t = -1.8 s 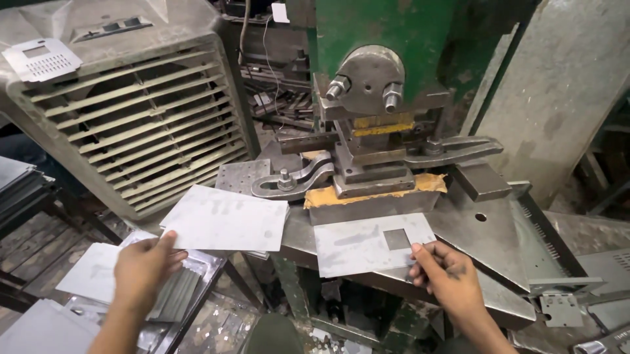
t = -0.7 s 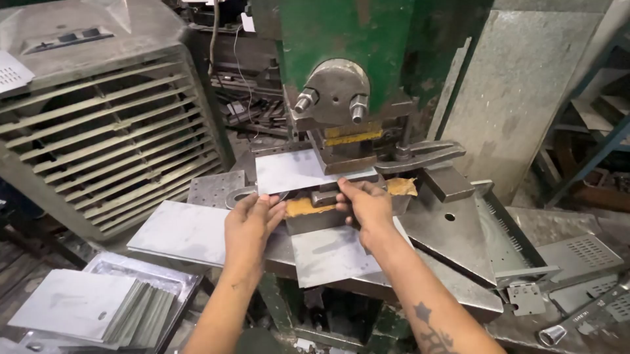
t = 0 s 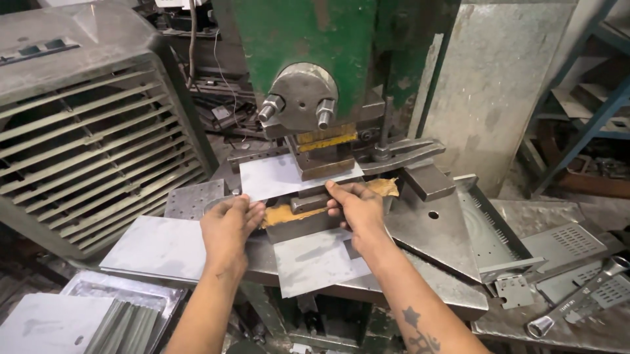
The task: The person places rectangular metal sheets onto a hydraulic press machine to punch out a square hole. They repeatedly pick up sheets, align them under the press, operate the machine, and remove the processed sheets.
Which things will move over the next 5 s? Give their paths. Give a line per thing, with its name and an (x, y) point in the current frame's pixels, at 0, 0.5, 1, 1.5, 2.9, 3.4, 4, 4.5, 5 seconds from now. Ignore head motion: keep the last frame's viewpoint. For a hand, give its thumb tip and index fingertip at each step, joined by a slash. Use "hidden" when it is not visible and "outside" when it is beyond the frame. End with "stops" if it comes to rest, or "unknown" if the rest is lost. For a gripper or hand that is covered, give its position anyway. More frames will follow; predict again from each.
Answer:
grey rectangular metal sheet: (297, 174) (297, 175) (297, 173) (297, 180) (323, 259) stops
grey rectangular metal sheet: (160, 247) (160, 247) (160, 247) (160, 247) (160, 247) (154, 257) (137, 243) (262, 219) (290, 179)
left hand: (241, 198)/(248, 198) (243, 195)/(250, 197) (244, 195)/(252, 196) (250, 209)/(256, 208) (119, 262)/(104, 270) (110, 258)/(111, 253) (78, 241)/(79, 244) (199, 233)/(207, 230) (245, 204)/(249, 200)
right hand: (329, 183)/(334, 195) (330, 182)/(335, 194) (331, 182)/(335, 193) (339, 200)/(338, 199) (360, 264)/(359, 283) (360, 265)/(360, 283) (363, 266)/(361, 283) (325, 258)/(318, 253) (326, 186)/(328, 194)

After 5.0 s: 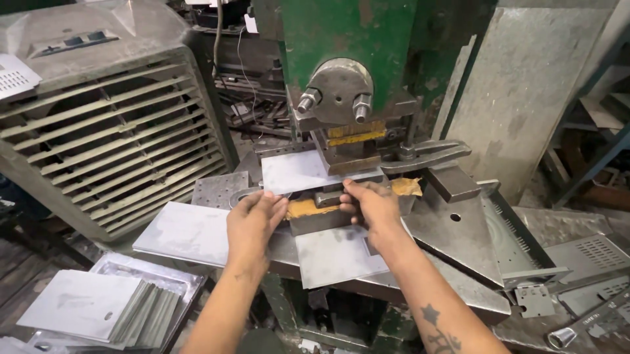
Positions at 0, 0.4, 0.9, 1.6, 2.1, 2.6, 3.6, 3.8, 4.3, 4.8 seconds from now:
grey rectangular metal sheet: (317, 171) (320, 172) (323, 172) (323, 168) (323, 165) (355, 235) (359, 248) stops
grey rectangular metal sheet: (189, 233) (189, 233) (189, 233) (189, 233) (189, 233) (189, 233) (201, 237) (200, 237) (243, 226) (321, 173)
left hand: (268, 196)/(271, 193) (264, 196)/(271, 196) (267, 194)/(274, 194) (267, 193)/(274, 192) (270, 189)/(274, 187) (295, 277)/(295, 271) (141, 246)/(135, 255) (140, 256)/(139, 261) (160, 244)/(166, 250) (263, 204)/(272, 200)
right hand: (347, 183)/(348, 190) (349, 182)/(352, 194) (350, 182)/(355, 194) (351, 179)/(356, 192) (354, 181)/(358, 193) (373, 257)/(368, 265) (373, 262)/(374, 284) (375, 262)/(375, 283) (361, 266)/(356, 279) (353, 188)/(350, 192)

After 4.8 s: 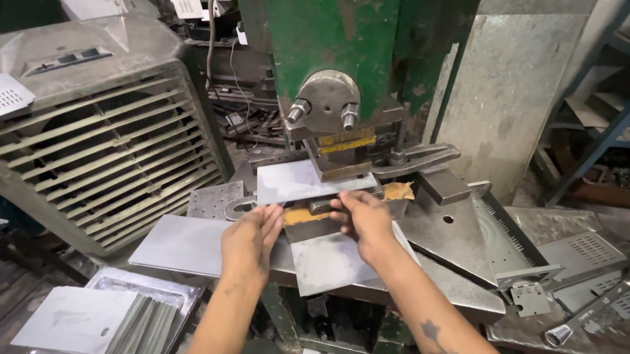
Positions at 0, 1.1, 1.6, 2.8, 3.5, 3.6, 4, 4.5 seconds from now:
grey rectangular metal sheet: (314, 180) (317, 175) (317, 175) (354, 255) (351, 256) stops
grey rectangular metal sheet: (184, 245) (184, 245) (184, 245) (184, 245) (197, 247) (195, 248) (200, 256) (179, 251)
left hand: (258, 211)/(267, 208) (263, 201)/(271, 206) (264, 201)/(272, 203) (292, 281)/(294, 293) (147, 255)/(124, 284) (146, 260)/(149, 283) (127, 280)/(137, 282) (110, 303)/(134, 295)
right hand: (347, 194)/(344, 197) (347, 186)/(348, 194) (348, 185)/(349, 193) (366, 268)/(362, 279) (381, 263)/(379, 285) (380, 264)/(378, 285) (385, 264)/(381, 283) (384, 268)/(378, 285)

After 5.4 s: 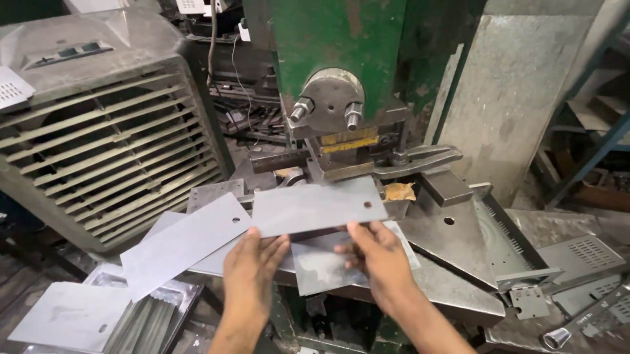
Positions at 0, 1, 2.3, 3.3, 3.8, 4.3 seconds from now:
grey rectangular metal sheet: (318, 206) (315, 176) (318, 174) (352, 255) (349, 260) (349, 260)
grey rectangular metal sheet: (185, 244) (185, 244) (185, 244) (185, 244) (186, 239) (313, 211)
left hand: (251, 229)/(269, 229) (260, 199)/(269, 201) (263, 195)/(274, 200) (272, 297)/(276, 312) (129, 289)/(139, 288) (246, 240)/(254, 239)
right hand: (350, 226)/(345, 227) (350, 185)/(354, 196) (355, 188)/(356, 197) (378, 266)/(376, 282) (388, 265)/(380, 283) (354, 245)/(348, 242)

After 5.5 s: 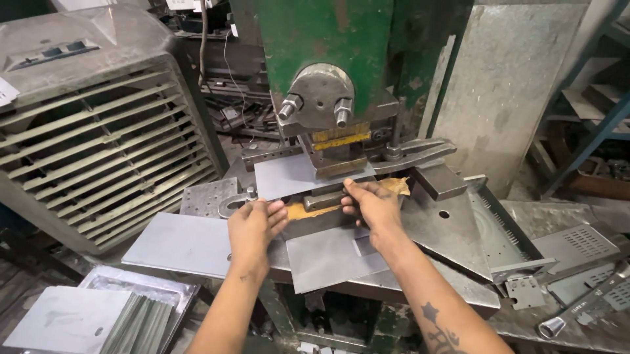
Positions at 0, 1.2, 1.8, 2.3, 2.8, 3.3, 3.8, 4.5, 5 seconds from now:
grey rectangular metal sheet: (311, 175) (314, 175) (346, 249) (346, 254) (354, 244) (348, 246) (346, 254) stops
grey rectangular metal sheet: (184, 244) (184, 244) (184, 244) (184, 244) (184, 244) (184, 244) (184, 244) (188, 261) (191, 264)
left hand: (260, 199)/(272, 200) (263, 202)/(272, 201) (288, 288)/(292, 286) (297, 302)/(288, 279) (314, 292)/(299, 276) (321, 299)/(298, 288) (264, 254)/(257, 260) (137, 288)/(118, 293) (114, 319)/(129, 319)
right hand: (348, 180)/(349, 192) (351, 197)/(349, 195) (367, 268)/(364, 278) (395, 255)/(413, 242) (399, 268)/(410, 235) (403, 268)/(413, 244) (403, 273)/(412, 250) (407, 271)/(408, 256) (416, 260)/(413, 252)

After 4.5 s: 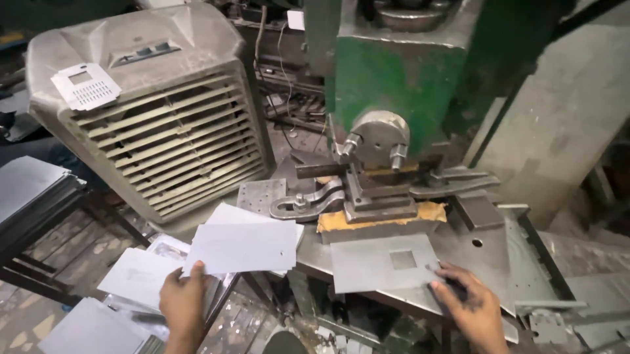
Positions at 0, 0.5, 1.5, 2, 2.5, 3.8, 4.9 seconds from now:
grey rectangular metal sheet: (241, 247) (244, 249) (357, 195) (353, 197) (354, 196) (357, 195) (386, 265)
left hand: (202, 265)/(185, 266) (184, 287)/(193, 288) (308, 221)/(315, 218) (310, 217)/(316, 218) (307, 214)/(313, 214) (307, 212)/(314, 213) (170, 284)/(195, 284)
right hand: (437, 287)/(439, 274) (446, 279)/(444, 271) (384, 218)/(382, 220) (387, 211)/(386, 217) (388, 209)/(388, 216) (388, 211)/(389, 218) (415, 277)/(409, 304)

